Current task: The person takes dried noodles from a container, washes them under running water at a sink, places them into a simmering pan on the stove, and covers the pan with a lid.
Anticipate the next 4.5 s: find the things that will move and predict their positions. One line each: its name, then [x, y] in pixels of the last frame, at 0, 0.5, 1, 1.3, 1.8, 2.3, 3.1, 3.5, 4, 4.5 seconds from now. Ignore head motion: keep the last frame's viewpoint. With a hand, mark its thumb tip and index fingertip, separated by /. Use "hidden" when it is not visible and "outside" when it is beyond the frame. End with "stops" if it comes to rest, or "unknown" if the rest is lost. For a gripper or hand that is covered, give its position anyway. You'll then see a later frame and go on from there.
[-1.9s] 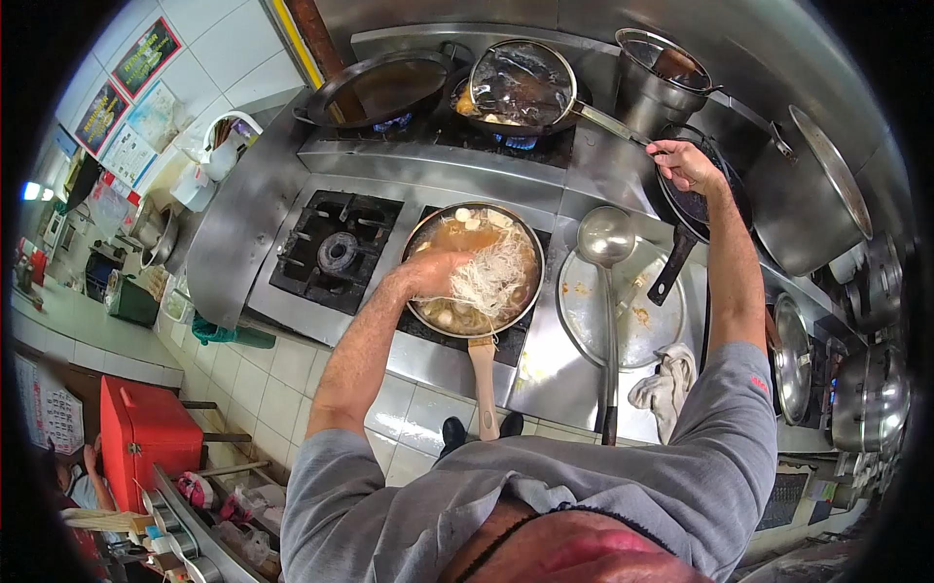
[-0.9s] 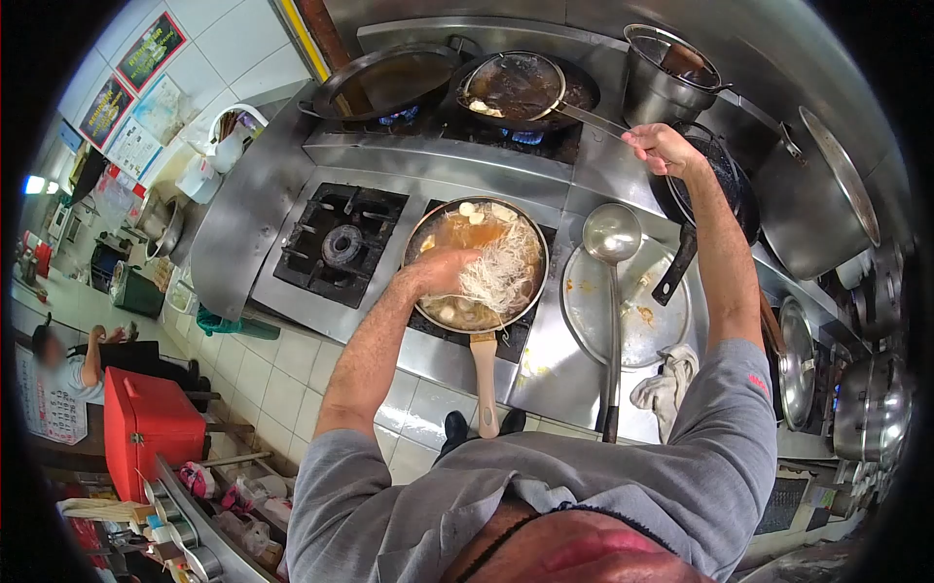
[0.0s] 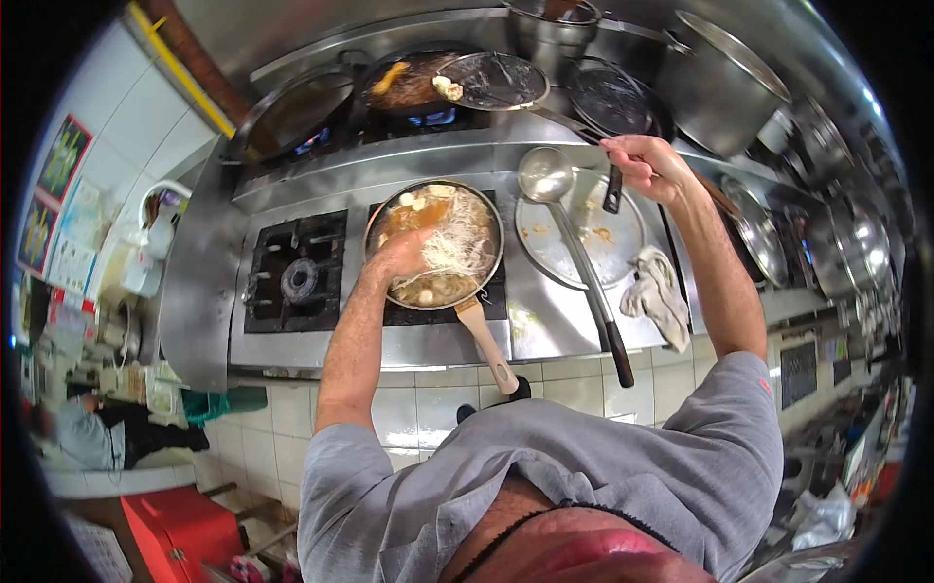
long-handled wire mesh strainer: [501, 83] [638, 95] [638, 96] [513, 77] [409, 54] [417, 90] stops
small piece of fried food: [447, 87] [611, 115] [629, 120] stops
bunch of dried white noodles: [454, 242] [452, 247] [453, 246] [450, 247] [447, 249] [449, 246] [444, 250] [437, 253] [431, 257] [427, 264]
left hand: [431, 264]/[439, 235] [424, 263]/[438, 235] [430, 268]/[440, 235] [428, 264]/[438, 237] [429, 266]/[437, 241] [437, 263]/[443, 241] [427, 260]/[431, 237] [418, 261]/[428, 243] [423, 283]/[432, 260] [454, 329]/[454, 280]
right hand: [613, 140]/[619, 148] [678, 184]/[677, 178] [680, 183]/[679, 178] [603, 168]/[598, 164] [458, 85]/[455, 79] [511, 80]/[508, 83] [525, 324]/[529, 307] [454, 265]/[456, 259] [595, 319]/[610, 300] [581, 350]/[583, 323]

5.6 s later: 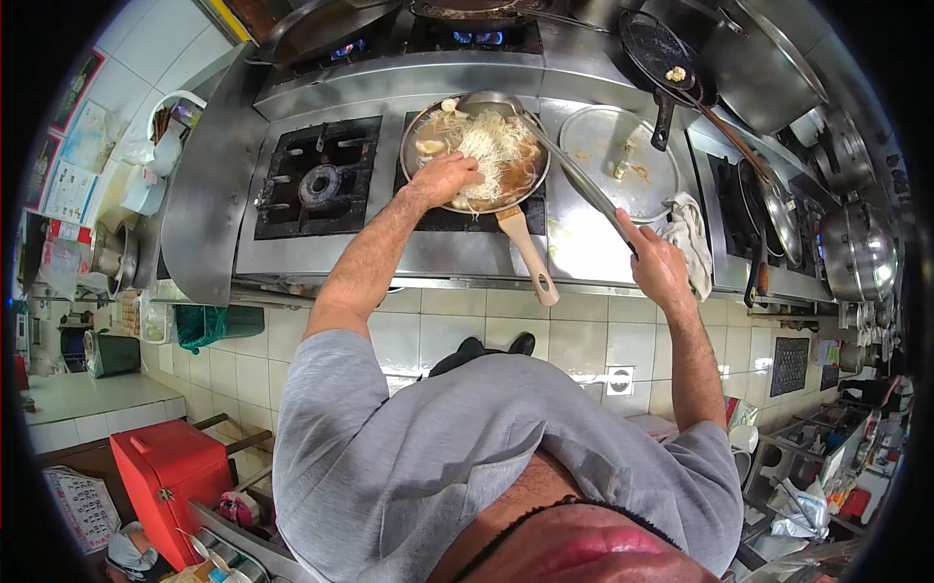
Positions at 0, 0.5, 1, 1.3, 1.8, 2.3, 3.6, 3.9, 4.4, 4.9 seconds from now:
long steel ladle with black grip: [566, 165] [571, 178] [577, 186] [583, 213] [543, 227] [618, 213] [607, 185] stops
bunch of dried white noodles: [483, 152] [479, 153] [480, 159] [473, 170] [489, 147] [489, 147] hidden hidden hidden hidden
translucent rectangular plastic container: hidden hidden hidden hidden hidden hidden [564, 523] [559, 513] [550, 502] [552, 500]
left hand: [456, 182]/[480, 180] [451, 189]/[469, 182] [448, 184]/[454, 183] [446, 183]/[454, 181] [480, 212]/[479, 209] [460, 192]/[463, 194] [553, 488]/[557, 483] [550, 510]/[555, 498] [543, 487]/[547, 477] [544, 491]/[550, 482]
right hand: [643, 255]/[622, 210] [632, 282]/[619, 233] [630, 291]/[623, 241] [634, 332]/[635, 276] [611, 338]/[604, 291] [619, 321]/[636, 280] [537, 514]/[544, 512] [525, 516]/[537, 520] [530, 516]/[538, 520] [525, 502]/[522, 500]

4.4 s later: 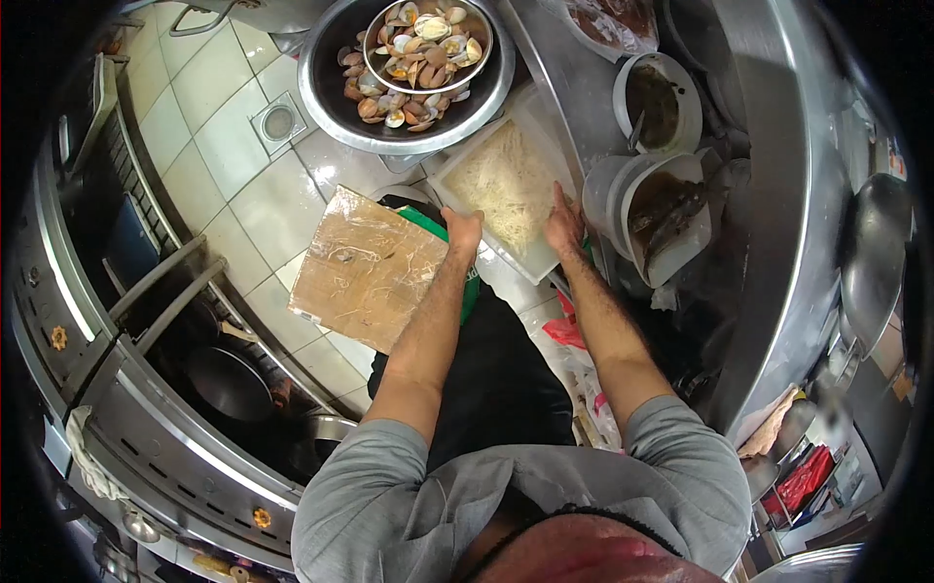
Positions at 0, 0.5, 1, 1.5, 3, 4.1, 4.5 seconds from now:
left hand: [481, 213]/[461, 206] [480, 241]/[461, 221] [496, 233]/[484, 215] [504, 209]/[475, 198] [486, 246]/[478, 227] [490, 249]/[484, 230] [484, 256]/[481, 238]
right hand: [551, 213]/[558, 185] [532, 195]/[533, 193] [533, 174]/[529, 172] [540, 216]/[544, 211] [489, 203]/[505, 183] [508, 157]/[506, 138] [467, 175]/[479, 164]

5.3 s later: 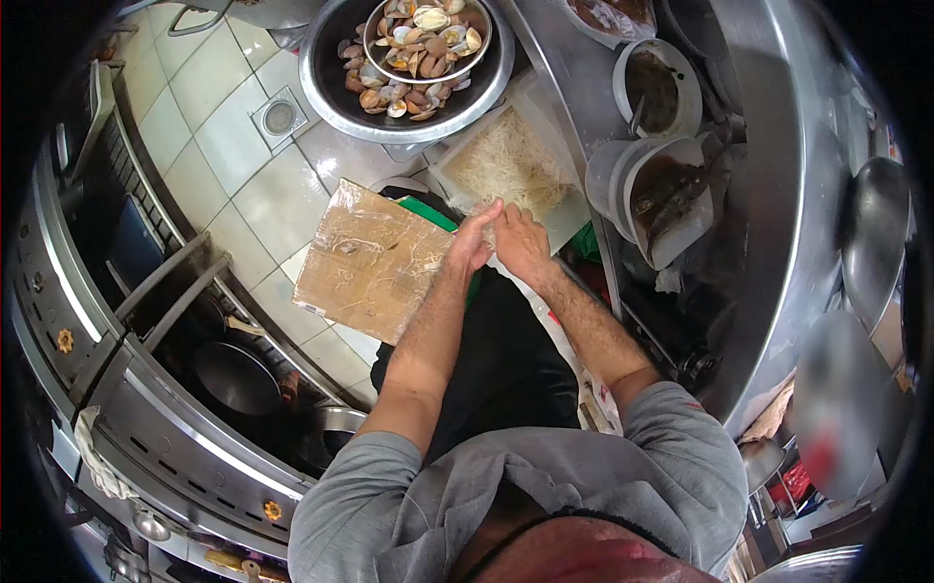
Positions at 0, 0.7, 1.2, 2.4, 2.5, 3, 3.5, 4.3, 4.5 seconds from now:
bunch of dried white noodles: [493, 238] [485, 233] [470, 242] [480, 236] [468, 247] [394, 314] [306, 509] outside outside
translucent rectangular plastic container: [511, 168] [511, 168] [511, 168] [507, 168] [508, 168] [520, 132] hidden hidden hidden
left hand: [498, 203]/[502, 198] [483, 236]/[480, 213] [477, 248]/[472, 226] [479, 249]/[473, 215] [468, 260]/[459, 229] [391, 336]/[373, 296] [323, 523]/[280, 470] outside outside
right hand: [504, 235]/[502, 218] [507, 187]/[514, 174] [494, 141]/[510, 135] [568, 162]/[568, 164] [571, 163]/[572, 163] [553, 158]/[550, 155] [503, 194]/[494, 192] [212, 547]/[183, 547] [212, 551]/[187, 536]

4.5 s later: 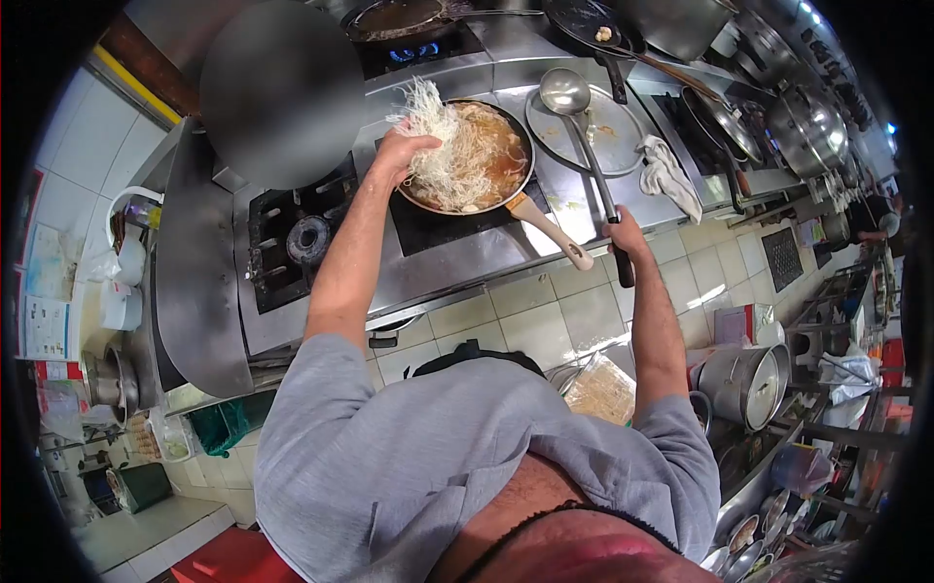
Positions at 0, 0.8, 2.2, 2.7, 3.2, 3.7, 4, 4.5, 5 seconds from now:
long steel ladle with black grip: [590, 154] [563, 154] [498, 163] [518, 166] [519, 169] [542, 181] [570, 159] [539, 168] [514, 151]
bunch of dried white noodles: [435, 143] [453, 154] [460, 169] [460, 169] [460, 169] [447, 165] [447, 160] [461, 156] [461, 156]
left hand: [439, 140]/[435, 116] [451, 155]/[429, 132] [491, 257]/[479, 247] [573, 246]/[571, 246] [535, 266]/[520, 249] [503, 187]/[501, 176] [522, 174]/[500, 175] [342, 285]/[499, 309] [506, 246]/[537, 236]
right hand: [606, 229]/[614, 209] [638, 238]/[632, 194] [618, 231]/[578, 199] [626, 252]/[603, 202] [601, 258]/[583, 213] [609, 279]/[599, 232] [627, 266]/[626, 218] [610, 258]/[596, 216] [618, 235]/[587, 195]

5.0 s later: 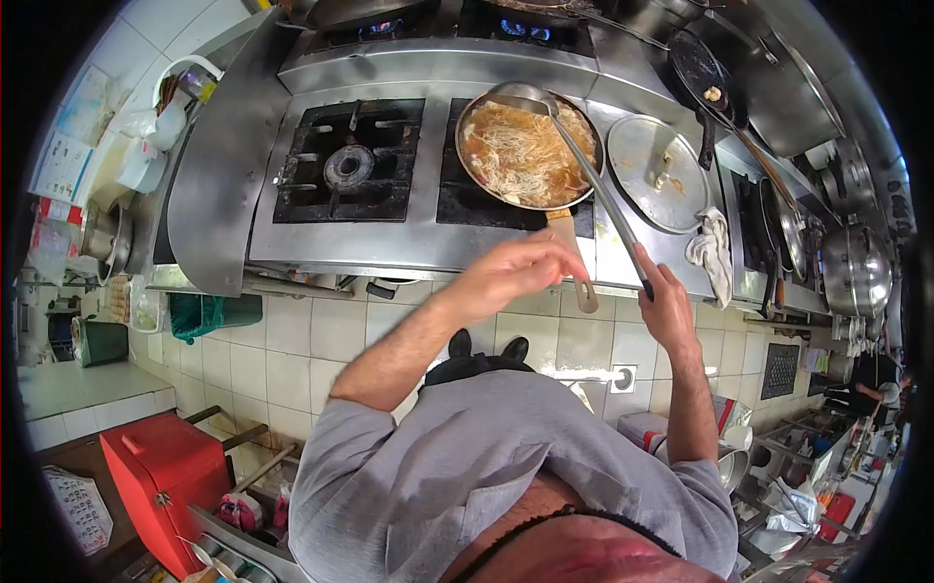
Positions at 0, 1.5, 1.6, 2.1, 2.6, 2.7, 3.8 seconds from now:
long steel ladle with black grip: [587, 168] [572, 221] [572, 218] [593, 212] [581, 231] [576, 241] [604, 192]
left hand: [555, 272]/[585, 270] [550, 286]/[542, 289] [548, 284]/[542, 289] [417, 330]/[416, 313] [384, 363]/[375, 346] [382, 351]/[373, 329] [404, 344]/[394, 332]
right hand: [652, 294]/[641, 245] [629, 349]/[627, 303] [628, 343]/[625, 301] [626, 331]/[631, 284] [623, 363]/[629, 312] [621, 362]/[627, 311] [634, 311]/[636, 263]

